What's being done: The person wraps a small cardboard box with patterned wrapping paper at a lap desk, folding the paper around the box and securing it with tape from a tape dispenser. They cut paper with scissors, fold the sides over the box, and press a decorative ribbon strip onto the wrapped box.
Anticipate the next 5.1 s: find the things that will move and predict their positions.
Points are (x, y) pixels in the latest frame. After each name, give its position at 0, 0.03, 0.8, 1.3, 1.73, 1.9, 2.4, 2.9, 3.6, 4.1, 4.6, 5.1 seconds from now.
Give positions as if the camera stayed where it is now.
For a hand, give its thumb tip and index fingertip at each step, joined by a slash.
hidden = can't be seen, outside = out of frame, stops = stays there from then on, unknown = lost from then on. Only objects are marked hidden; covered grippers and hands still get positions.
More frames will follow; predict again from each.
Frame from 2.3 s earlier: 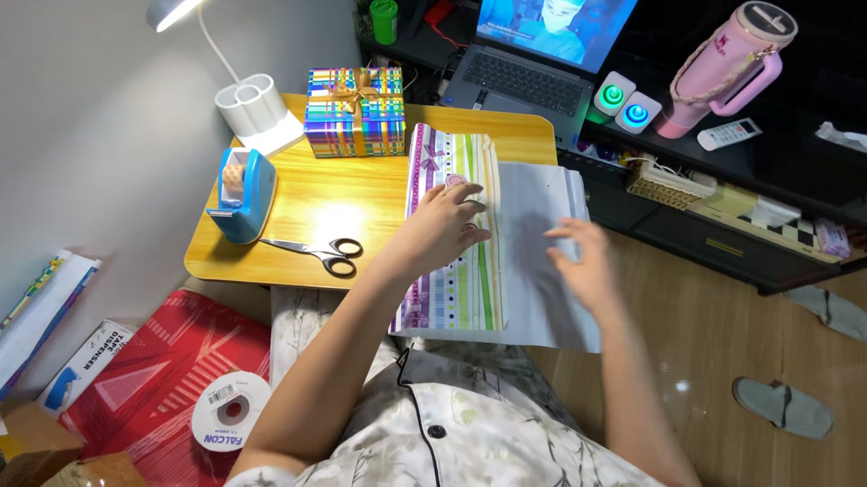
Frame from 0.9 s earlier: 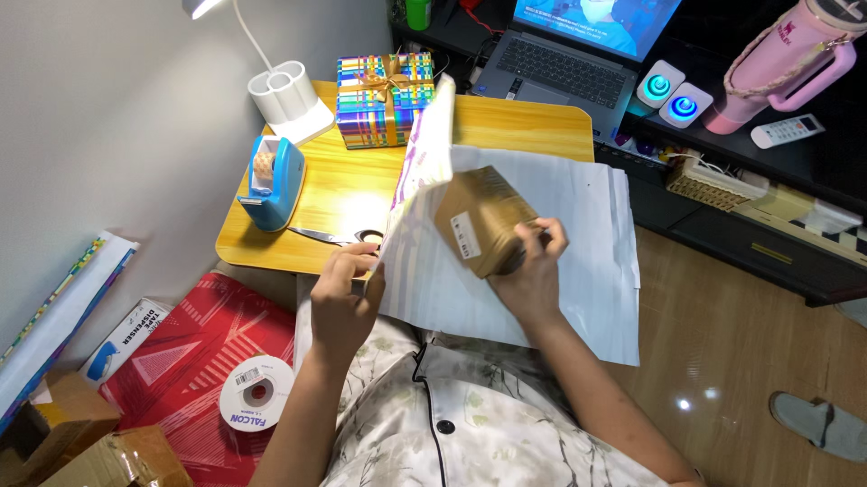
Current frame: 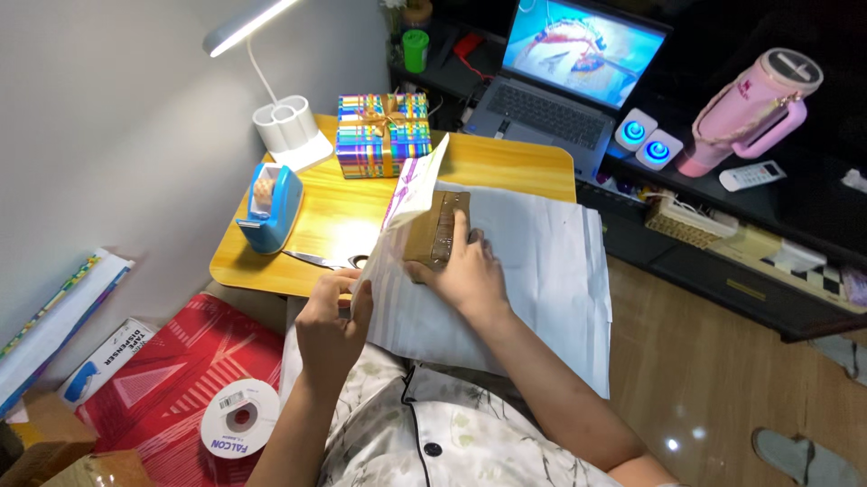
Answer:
striped patterned wrapping paper: (481, 271) (479, 269) (478, 269) (471, 269) (467, 269) (480, 266) (489, 264) (486, 269) (487, 266) (489, 267) (488, 264) (442, 262)
small cardboard box with white label: (436, 233) (436, 231) (446, 226) (482, 232) (460, 246) (465, 248) hidden hidden hidden hidden hidden (463, 241)
left hand: (366, 281)/(357, 286) (367, 281)/(357, 286) (374, 286)/(366, 285) (367, 283)/(361, 280) (369, 285)/(362, 280) (425, 305)/(422, 294) (496, 307)/(487, 293) (462, 256)/(448, 217) (461, 263)/(443, 209) (458, 252)/(447, 211) (484, 311)/(475, 237) (358, 230)/(324, 192)
right hand: (413, 271)/(464, 212) (416, 265)/(465, 208) (441, 232)/(469, 193) (490, 236)/(504, 223) (485, 246)/(490, 228) (489, 253)/(498, 235) (509, 255)/(502, 257) (506, 264)/(504, 267) (499, 280)/(496, 277) (504, 282)/(497, 271) (485, 287)/(471, 251) (579, 275)/(623, 259)

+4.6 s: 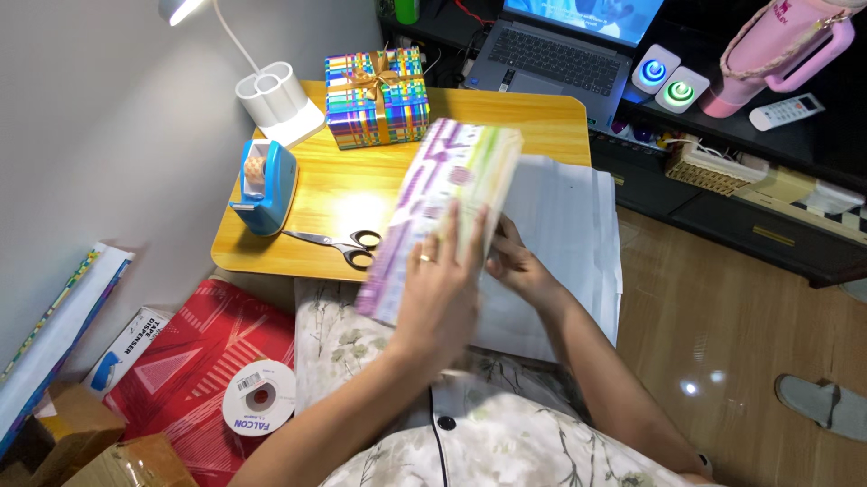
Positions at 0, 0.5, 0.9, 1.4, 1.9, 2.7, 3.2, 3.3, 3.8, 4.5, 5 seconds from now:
striped patterned wrapping paper: (488, 241) (439, 240) (434, 233) (416, 231) (414, 237) (392, 226) (433, 190) (438, 197) (456, 217) (454, 203) (446, 205)
small cardboard box with white label: hidden (459, 218) (454, 209) (513, 208) (496, 217) (474, 208) (485, 204) (484, 207) (482, 213) (469, 199) (467, 203)
left hand: (484, 290)/(471, 214) (347, 212)/(306, 174) (492, 244)/(442, 173) (542, 254)/(501, 188) (529, 253)/(485, 201) (495, 249)/(468, 246) (455, 242)/(448, 230) (453, 245)/(444, 233) (443, 243)/(442, 226) (425, 214)/(396, 207) (459, 242)/(440, 179)
right hand: (485, 264)/(470, 227) (586, 246)/(632, 226) (588, 262)/(598, 261) (580, 249)/(579, 251) (579, 230)/(573, 237) (495, 244)/(498, 215) (557, 218)/(566, 187) (532, 228)/(540, 192) (511, 220)/(529, 205) (501, 215)/(520, 202) (489, 220)/(506, 207)

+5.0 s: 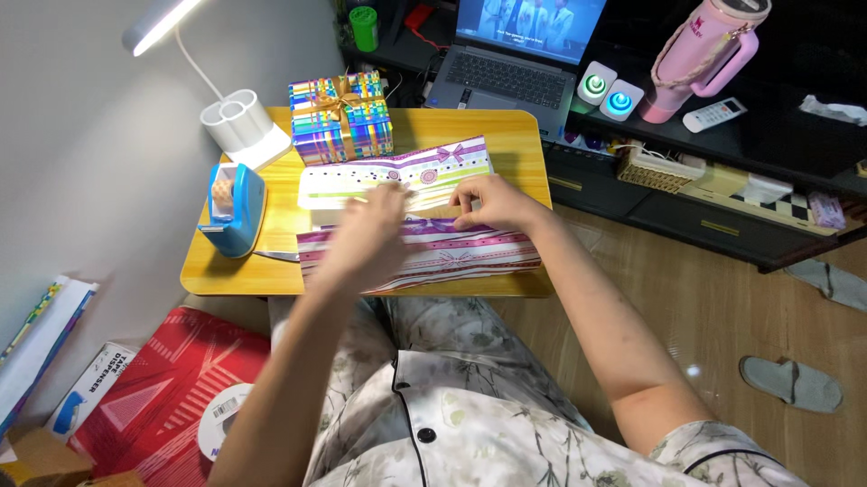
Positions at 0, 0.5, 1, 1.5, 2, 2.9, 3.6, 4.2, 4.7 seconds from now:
small cardboard box with white label: (433, 214) hidden hidden hidden hidden (443, 222) (442, 222) (443, 226) (428, 232)
left hand: (428, 252)/(405, 192) (437, 273)/(418, 202) (420, 245)/(409, 200) (432, 268)/(416, 201) (434, 267)/(418, 214) (428, 297)/(426, 215) (430, 304)/(424, 223) (439, 259)/(414, 221) (438, 259)/(417, 220)
right hand: (457, 229)/(473, 215) (505, 169)/(503, 164) (502, 217)/(449, 257) (527, 193)/(503, 191) (508, 228)/(529, 186) (454, 187)/(445, 217) (457, 213)/(469, 231) (459, 219)/(444, 217) (454, 273)/(467, 245)

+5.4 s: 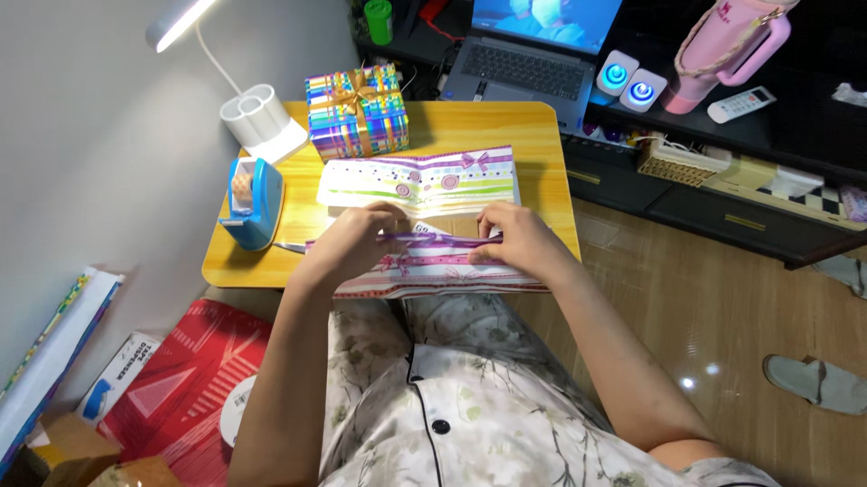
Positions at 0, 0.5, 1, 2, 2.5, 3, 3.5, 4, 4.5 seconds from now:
small cardboard box with white label: (444, 227) (444, 227) (444, 227) (444, 227) (404, 236) (370, 242) (375, 244) (405, 237) (405, 237)
left hand: (403, 248)/(403, 235) (401, 250)/(389, 235) (399, 248)/(389, 232) (452, 270)/(436, 227) (443, 303)/(466, 222) (424, 312)/(452, 241) (433, 318)/(460, 215) (356, 272)/(342, 262) (341, 269)/(338, 261)
right hand: (469, 263)/(486, 237) (478, 249)/(490, 235) (479, 246)/(488, 238) (478, 254)/(491, 235) (493, 267)/(492, 244) (500, 273)/(494, 244) (468, 283)/(468, 251) (459, 264)/(476, 253) (445, 254)/(470, 242)

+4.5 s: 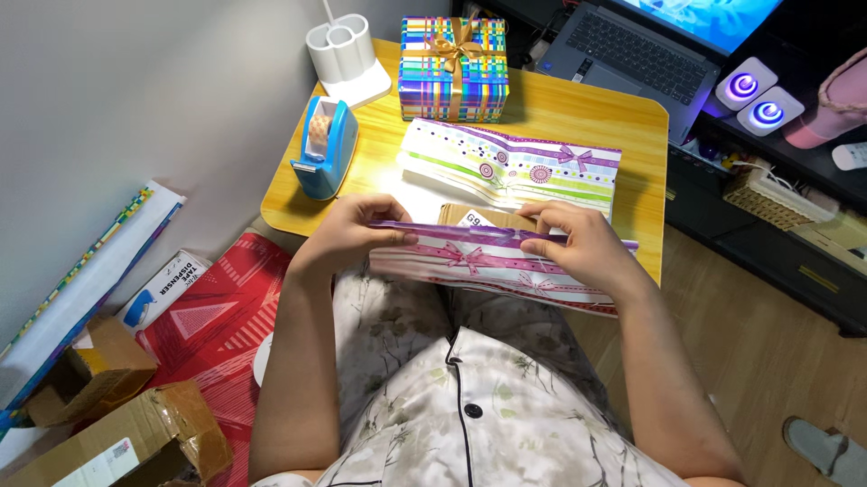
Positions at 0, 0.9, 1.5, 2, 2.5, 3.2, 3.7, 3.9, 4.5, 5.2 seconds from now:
striped patterned wrapping paper: (504, 216) (573, 208) (489, 249) (525, 234) (559, 225) (553, 221) (563, 213) stops
small cardboard box with white label: (485, 219) (607, 201) (529, 213) (579, 228) (593, 231) (577, 230) stops
black-handled scissors: (376, 216) (376, 216) (376, 216) (378, 224) (387, 240) (396, 252) (382, 259) (390, 270) (443, 270) (450, 265)
left hand: (411, 239)/(408, 229) (354, 216)/(347, 198) (413, 244)/(403, 234) (414, 233)/(399, 231) (413, 232)/(386, 249) (368, 256)/(358, 252) (372, 288)/(349, 313) (377, 308)/(357, 332) (410, 306)/(390, 324) (416, 301)/(391, 319)
right hand: (522, 248)/(552, 242) (583, 267)/(619, 223) (499, 264)/(512, 205) (547, 272)/(592, 203) (531, 246)/(626, 216) (445, 188)/(429, 171) (424, 193)/(414, 190) (419, 191)/(416, 185) stops

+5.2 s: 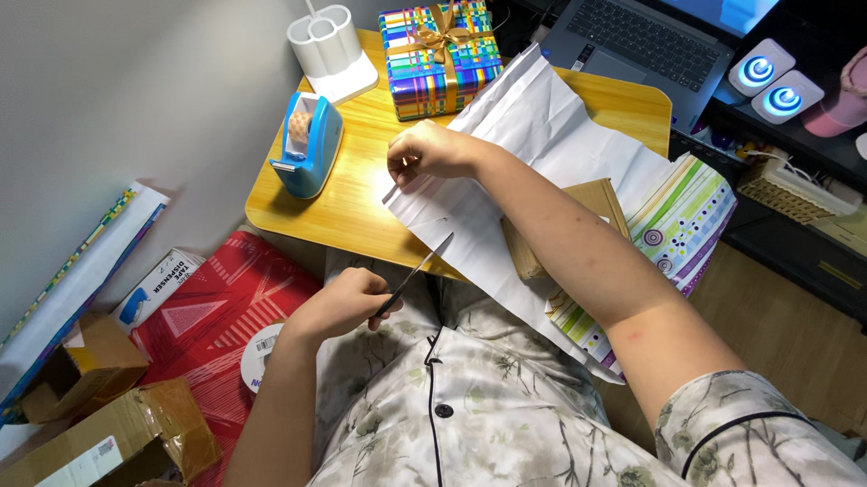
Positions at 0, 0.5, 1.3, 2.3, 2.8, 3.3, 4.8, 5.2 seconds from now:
black-handled scissors: (412, 276) (414, 275) (421, 267) (410, 268) (431, 277) (454, 228) (451, 232) (452, 235)
left hand: (401, 303)/(377, 322) (403, 302)/(390, 318) (416, 292)/(397, 309) (398, 290)/(386, 310) (423, 293)/(405, 306) (424, 277)/(417, 278) (409, 291)/(397, 305) (421, 290)/(409, 293)
right hand: (407, 183)/(403, 180) (406, 184)/(403, 179) (406, 181)/(401, 178) (396, 181)/(394, 179) (412, 212)/(410, 216) (396, 216)/(391, 216) (384, 224)/(378, 222) (384, 227)/(378, 225)

